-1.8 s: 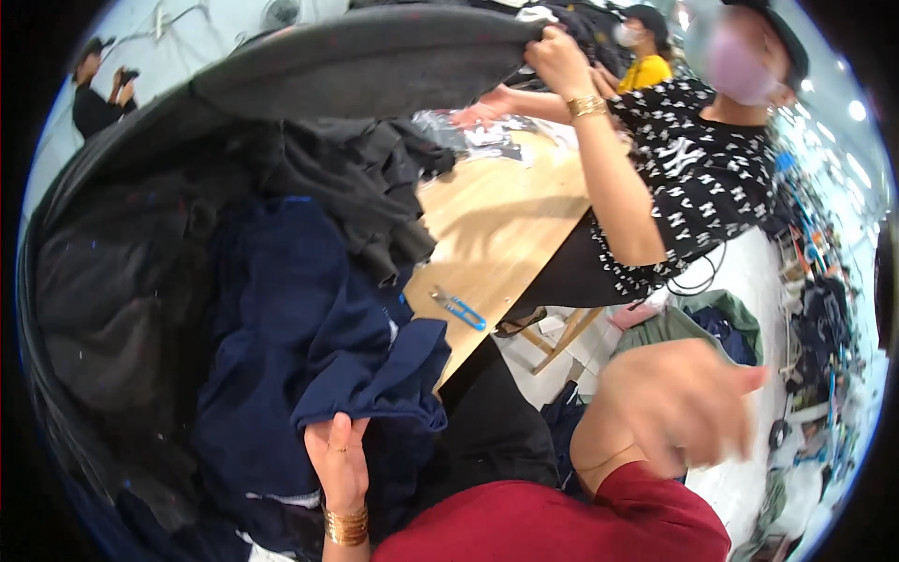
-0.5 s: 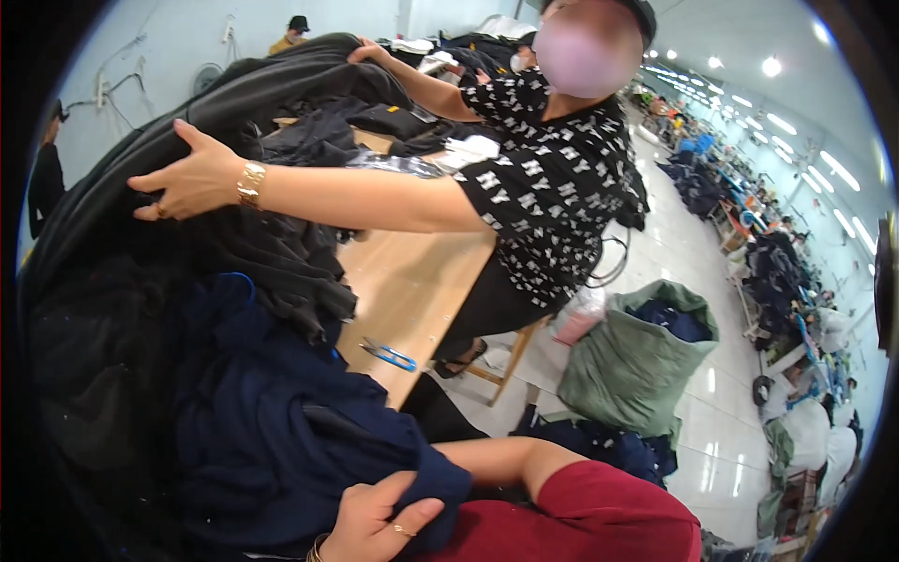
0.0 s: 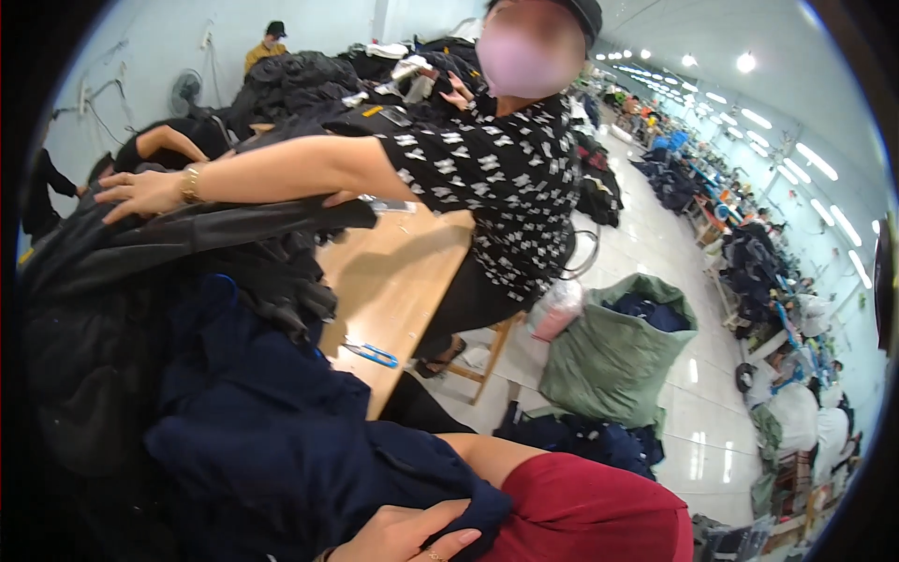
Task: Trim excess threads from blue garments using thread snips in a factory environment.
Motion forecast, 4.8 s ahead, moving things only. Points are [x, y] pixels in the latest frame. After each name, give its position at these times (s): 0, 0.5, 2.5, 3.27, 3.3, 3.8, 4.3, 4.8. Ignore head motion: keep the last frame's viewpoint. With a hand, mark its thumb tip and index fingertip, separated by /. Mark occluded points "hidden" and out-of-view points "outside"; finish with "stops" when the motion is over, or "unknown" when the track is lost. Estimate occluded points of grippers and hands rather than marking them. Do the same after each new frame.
navy shorts with white stripe: [316, 450] [275, 469] [427, 390] [280, 358] [277, 346] [323, 293] [204, 394] [226, 441]
left hand: [483, 541]/[478, 513] [293, 558]/[287, 530] [345, 356]/[371, 362] [354, 337]/[328, 302] [339, 333]/[319, 304] [167, 383]/[165, 370] unknown
right hand: [143, 191]/[122, 192] [299, 537]/[283, 539] [492, 385]/[481, 380] [341, 312]/[344, 287] [327, 305]/[331, 280] [408, 146]/[396, 136] [238, 166]/[253, 170] [185, 289]/[189, 276]

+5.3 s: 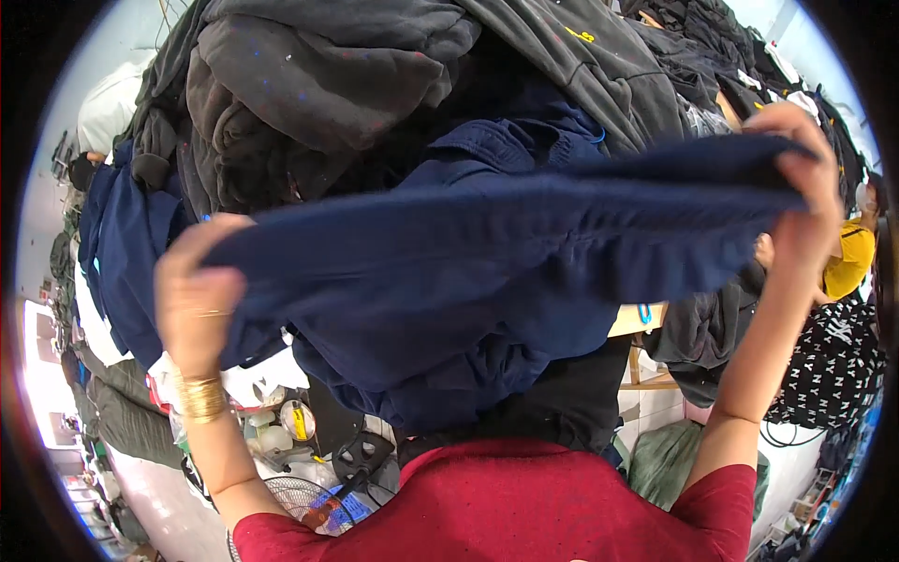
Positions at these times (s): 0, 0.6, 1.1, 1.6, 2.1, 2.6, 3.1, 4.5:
blue thread snips: [645, 312] [645, 312] [645, 312] [638, 282] [676, 280] [472, 251] [533, 232] [738, 273]
navy shorts with white stripe: [464, 260] [440, 275] [427, 273] [445, 266] [443, 266] [424, 284] [435, 268] [529, 174]
left hand: [238, 277]/[231, 230] [312, 210]/[291, 200] [322, 272]/[313, 252] [380, 183]/[377, 157] [404, 218]/[390, 187] [414, 232]/[392, 196] [405, 223]/[385, 195] unknown
right hand: [786, 167]/[751, 113] [504, 94]/[528, 106] [606, 202]/[601, 192] [634, 288]/[647, 272] [688, 273]/[676, 271] [440, 252]/[441, 234] [510, 230]/[507, 241] [699, 244]/[709, 230]

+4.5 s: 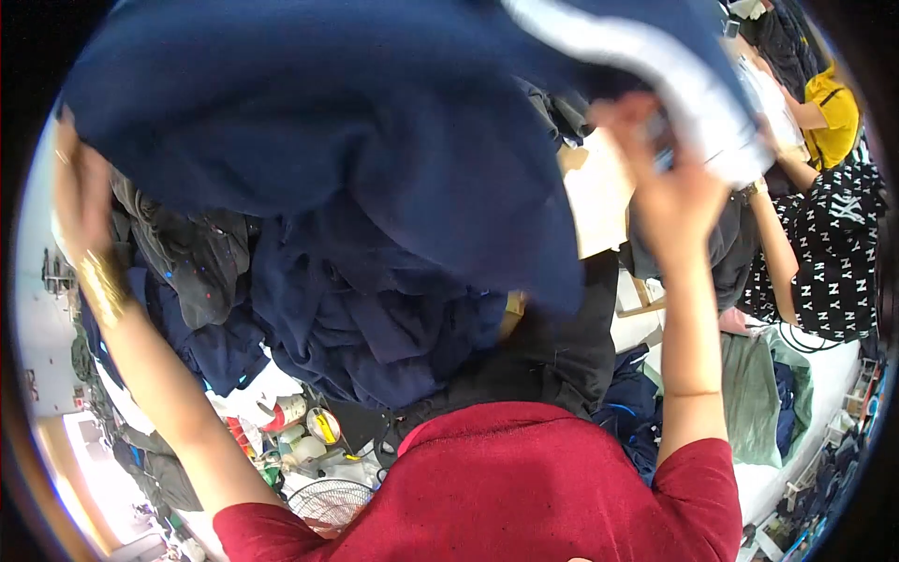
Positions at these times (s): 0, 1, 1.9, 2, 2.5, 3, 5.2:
blue thread snips: [660, 143] [615, 260] [628, 215] [629, 212] [596, 198] [723, 59] [576, 181]
navy shorts with white stripe: [379, 126] [426, 205] [396, 260] [396, 260] [410, 262] [274, 135] [135, 313]
right hand: [611, 129]/[621, 108] [581, 268]/[593, 267] [608, 218]/[610, 201] [606, 213]/[610, 196] [572, 213]/[577, 186] [682, 47]/[675, 41] [550, 133]/[541, 111]

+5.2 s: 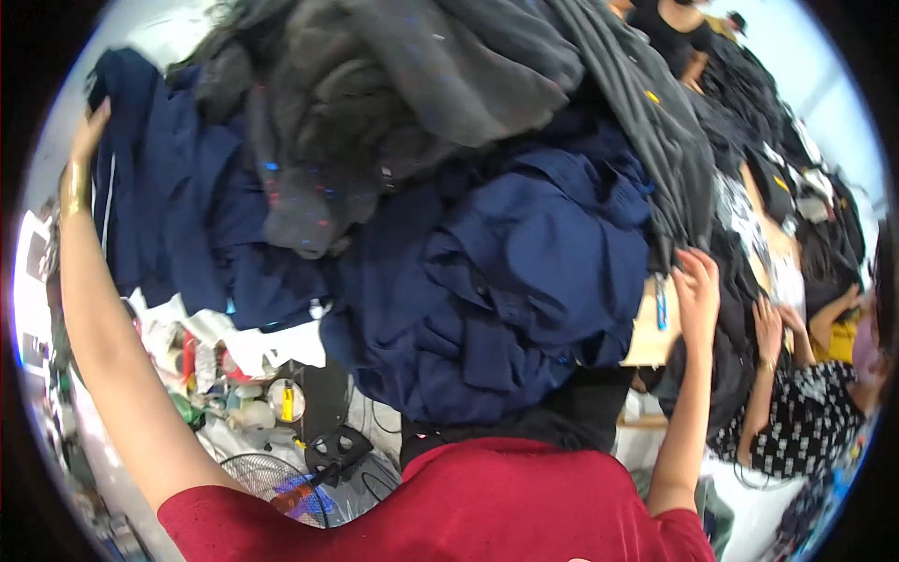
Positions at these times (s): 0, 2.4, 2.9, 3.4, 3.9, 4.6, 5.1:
blue thread snips: [660, 302] [673, 208] [668, 283] [649, 251] [595, 302] [674, 363] [650, 308]
navy shorts with white stripe: [148, 183] [176, 213] stops
navy shorts with white stripe: [499, 274] [475, 267] [486, 289] [469, 273] [487, 298] [505, 292] [497, 295]
right hand: [659, 262]/[661, 245] [662, 211]/[650, 212] [651, 279]/[645, 281] [635, 256]/[627, 267] [588, 302]/[597, 293] [655, 373]/[654, 374] [630, 305]/[638, 291]

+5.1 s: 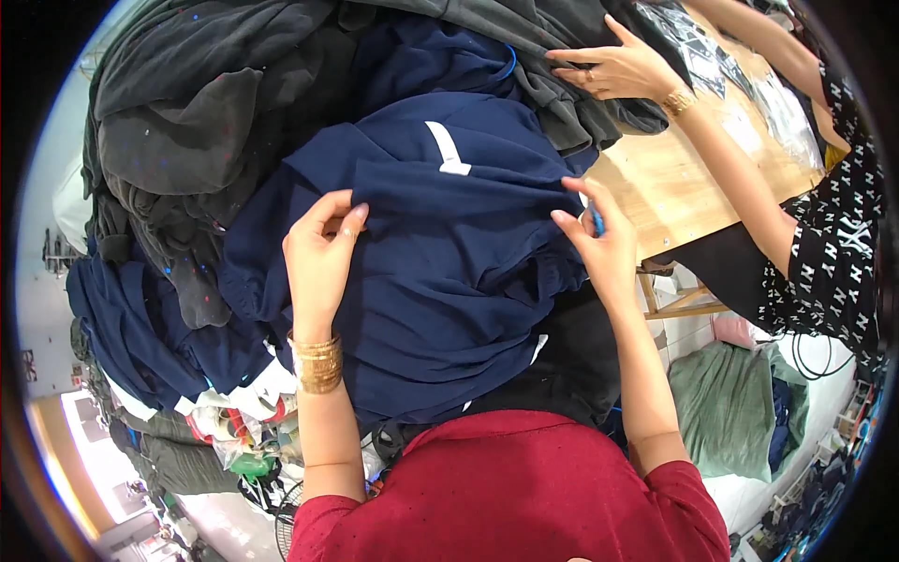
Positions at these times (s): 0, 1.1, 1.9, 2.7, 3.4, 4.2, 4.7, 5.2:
blue thread snips: [594, 215] [617, 223] [608, 268] [619, 167] [493, 246] [470, 259] [480, 262] [478, 267]
navy shorts with white stripe: [428, 253] [387, 254] [420, 257] [399, 262] [377, 256] [359, 250] stops
left hand: [364, 207]/[358, 197] [511, 257]/[501, 197] [356, 216]/[365, 235] [349, 223]/[355, 233] [400, 247]/[392, 246] [397, 236]/[411, 254] [398, 239]/[413, 256] [407, 240]/[414, 263]
right hand: [563, 219]/[570, 196] [583, 231]/[587, 210] [569, 271]/[568, 254] [596, 167]/[594, 178] [477, 254]/[478, 225] [455, 272]/[474, 246] [467, 274]/[486, 248] [469, 282]/[483, 251]

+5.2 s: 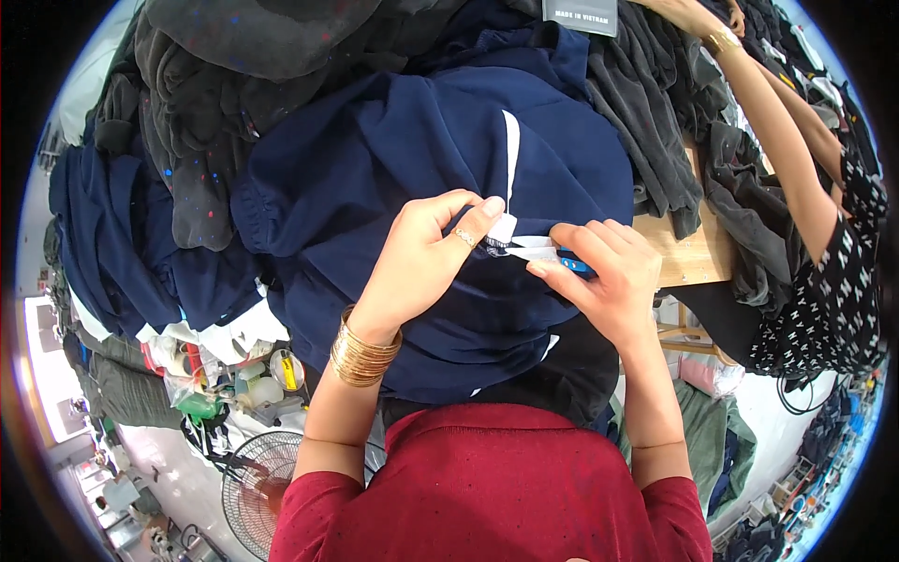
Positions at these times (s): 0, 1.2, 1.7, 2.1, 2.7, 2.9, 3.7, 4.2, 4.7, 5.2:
blue thread snips: [553, 254] [645, 248] [601, 230] [557, 250] [617, 254] [710, 280] [628, 266] [626, 266] [623, 259] [635, 266]
navy shorts with white stripe: [428, 197] [436, 199] [443, 203] [520, 172] [534, 196] [509, 195] [482, 206] [485, 211] [483, 214] [480, 218]
left hand: [499, 206]/[490, 232] [495, 215]/[490, 238] [515, 240]/[506, 252] [516, 219]/[521, 233] [553, 202]/[561, 200] [580, 199]/[586, 208] [597, 231]/[589, 205] [595, 223]/[585, 196] stops
right hand: [538, 267]/[564, 241] [602, 227]/[613, 203] [555, 227]/[563, 223] [543, 237]/[555, 205] [612, 239]/[630, 223] [688, 253]/[668, 266] [604, 267]/[633, 256] [603, 265]/[628, 255] [603, 264]/[623, 261] [616, 258]/[629, 261]

